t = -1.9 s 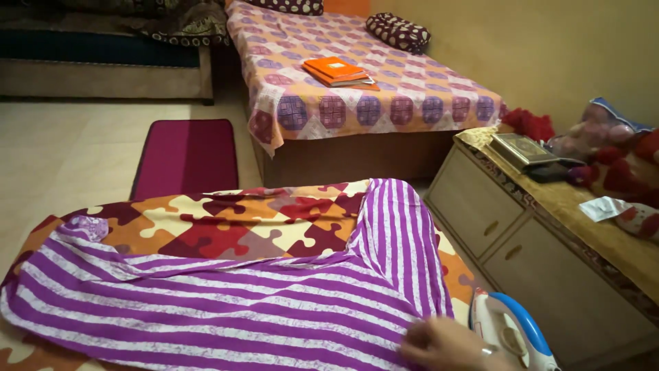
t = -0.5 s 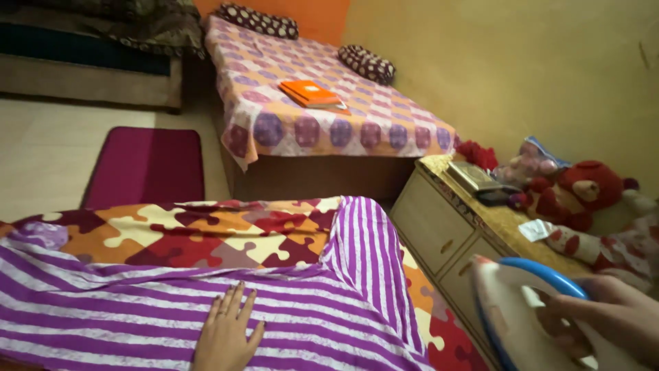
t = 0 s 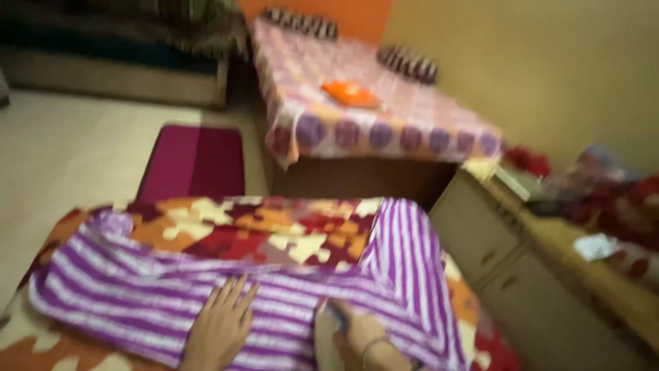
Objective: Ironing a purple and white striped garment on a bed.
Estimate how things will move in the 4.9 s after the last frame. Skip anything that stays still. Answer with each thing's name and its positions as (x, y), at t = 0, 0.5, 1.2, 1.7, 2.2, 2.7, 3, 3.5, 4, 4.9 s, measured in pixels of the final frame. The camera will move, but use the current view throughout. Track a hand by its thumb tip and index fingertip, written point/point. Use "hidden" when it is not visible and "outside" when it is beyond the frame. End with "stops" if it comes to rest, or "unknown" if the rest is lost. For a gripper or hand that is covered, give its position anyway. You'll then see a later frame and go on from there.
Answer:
white iron with blue handle: (335, 338) (367, 314) (368, 309) (340, 324) (358, 326) (325, 300) (288, 316) (300, 326) (302, 314) (272, 287)
left hand: (250, 313)/(256, 285) (250, 308)/(253, 279) (229, 314)/(235, 279) (229, 312)/(235, 281) (230, 314)/(235, 283) (213, 300)/(213, 272) (210, 303)/(211, 275) (314, 296)/(290, 302) (323, 299)/(311, 292) (297, 265)/(272, 271)
right hand: (345, 327)/(339, 301) (374, 278)/(378, 259) (379, 264)/(388, 263) (340, 303)/(343, 280) (369, 296)/(376, 291) (320, 262)/(325, 247) (290, 295)/(303, 277) (353, 289)/(348, 282) (370, 316)/(368, 284) (352, 317)/(349, 283)

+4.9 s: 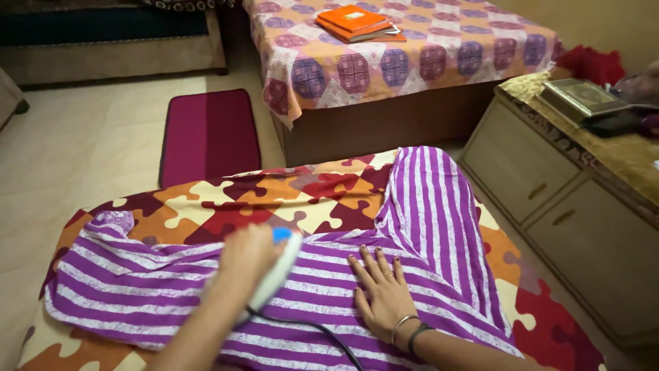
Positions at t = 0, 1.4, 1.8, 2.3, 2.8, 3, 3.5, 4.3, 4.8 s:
white iron with blue handle: (257, 276) (222, 356) (225, 264) (281, 338) (335, 289) (337, 338) (340, 245) (316, 301) (312, 288)
left hand: (290, 243)/(266, 253) (252, 343)/(230, 329) (259, 239)/(229, 244) (333, 337)/(299, 328) (372, 285)/(348, 280) (384, 342)/(349, 336) (364, 214)/(358, 218) (336, 282)/(312, 288) (331, 239)/(317, 260)
right hand: (359, 290)/(354, 254) (349, 300)/(340, 265) (350, 302)/(340, 267) (394, 331)/(414, 280) (412, 345)/(431, 290) (412, 342)/(429, 290) (414, 343)/(432, 289) (376, 313)/(379, 269) (376, 314)/(380, 267)

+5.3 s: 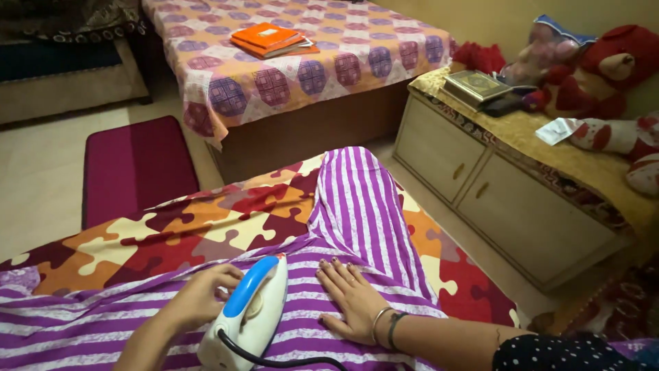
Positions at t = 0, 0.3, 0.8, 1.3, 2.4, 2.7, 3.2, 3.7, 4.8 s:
white iron with blue handle: (247, 312) (247, 312) (247, 312) (247, 312) (262, 319) (261, 314) (260, 314) (252, 325) (254, 324)
left hand: (247, 307)/(250, 289) (254, 319)/(256, 294) (247, 309)/(252, 286) (247, 315)/(249, 291) (246, 323)/(249, 312) (258, 309)/(258, 292) (253, 328)/(250, 294) (267, 318)/(228, 242) (260, 317)/(225, 246)
right hand: (322, 317)/(320, 269) (322, 317)/(320, 269) (321, 319)/(320, 272) (321, 320)/(320, 273) (266, 289)/(237, 284) (268, 295)/(246, 285) (272, 297)/(251, 283) (270, 297)/(252, 284) (271, 291)/(253, 281)

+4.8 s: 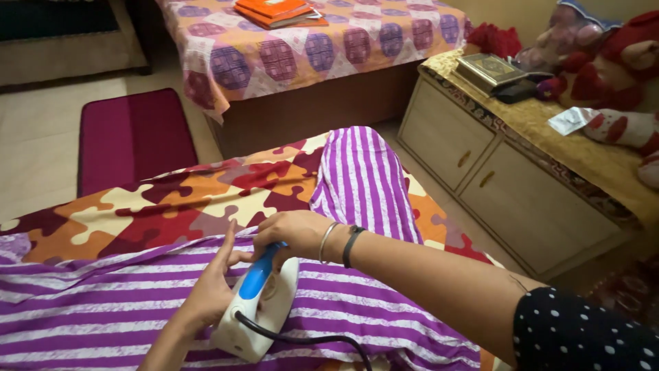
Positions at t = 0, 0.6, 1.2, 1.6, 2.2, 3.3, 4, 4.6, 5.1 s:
white iron with blue handle: (258, 301) (258, 300) (259, 298) (259, 299) (256, 297) (276, 238) (236, 286) (245, 259) (268, 292)
left hand: (264, 295)/(229, 222) (264, 302)/(239, 223) (264, 295)/(231, 217) (261, 299)/(237, 219) (250, 281)/(230, 217) (314, 214)/(290, 217) (281, 251)/(253, 260) (282, 226)/(256, 236) (310, 259)/(278, 267)
right hand: (277, 268)/(258, 257) (278, 268)/(258, 256) (279, 269)/(259, 258) (279, 270)/(259, 257) (277, 271)/(258, 257) (370, 282)/(363, 245) (321, 267)/(316, 234) (321, 269)/(318, 235) (352, 245)/(347, 220)

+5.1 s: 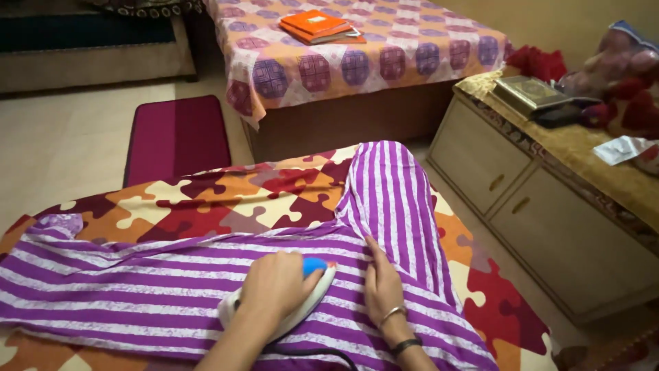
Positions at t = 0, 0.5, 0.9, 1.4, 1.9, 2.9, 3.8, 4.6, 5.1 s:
white iron with blue handle: (280, 299) (318, 276) (303, 315) (308, 253) (279, 257) (288, 240) stops
left hand: (323, 270)/(292, 275) (335, 233)/(323, 244) (334, 280)/(302, 299) (323, 203)/(309, 225) (255, 225)/(255, 240) (225, 283)/(219, 248) (163, 277)/(152, 255) (127, 254)/(133, 231) (39, 192)/(53, 170)
right hand: (368, 262)/(365, 236) (382, 263)/(387, 238) (382, 264)/(383, 240) (374, 265)/(385, 237) (352, 278)/(355, 248) (352, 286)/(355, 255) (180, 307)/(175, 293) (162, 276)/(164, 243) (160, 276)/(164, 243)

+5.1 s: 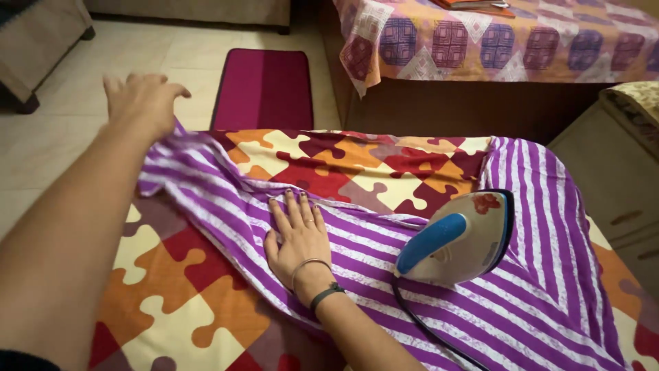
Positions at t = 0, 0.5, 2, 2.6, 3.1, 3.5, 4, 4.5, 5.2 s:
white iron with blue handle: (455, 240) (455, 240) (455, 240) (455, 240) (455, 240) (455, 240) (480, 254) (543, 318) (560, 320)
left hand: (168, 116)/(182, 95) (165, 166)/(165, 175) (112, 151)/(100, 143) (101, 132)/(104, 128) (145, 124)/(139, 99) (231, 198)/(219, 167) (433, 268)/(410, 230) (524, 284)/(497, 269) (500, 300)/(508, 273)
right hand: (270, 232)/(276, 197) (264, 227)/(276, 193) (270, 190)/(265, 183) (262, 182)/(268, 182) (280, 163)/(286, 165) (264, 197)/(265, 185) (493, 334)/(500, 324) (555, 341)/(562, 343) (547, 295)/(549, 277)

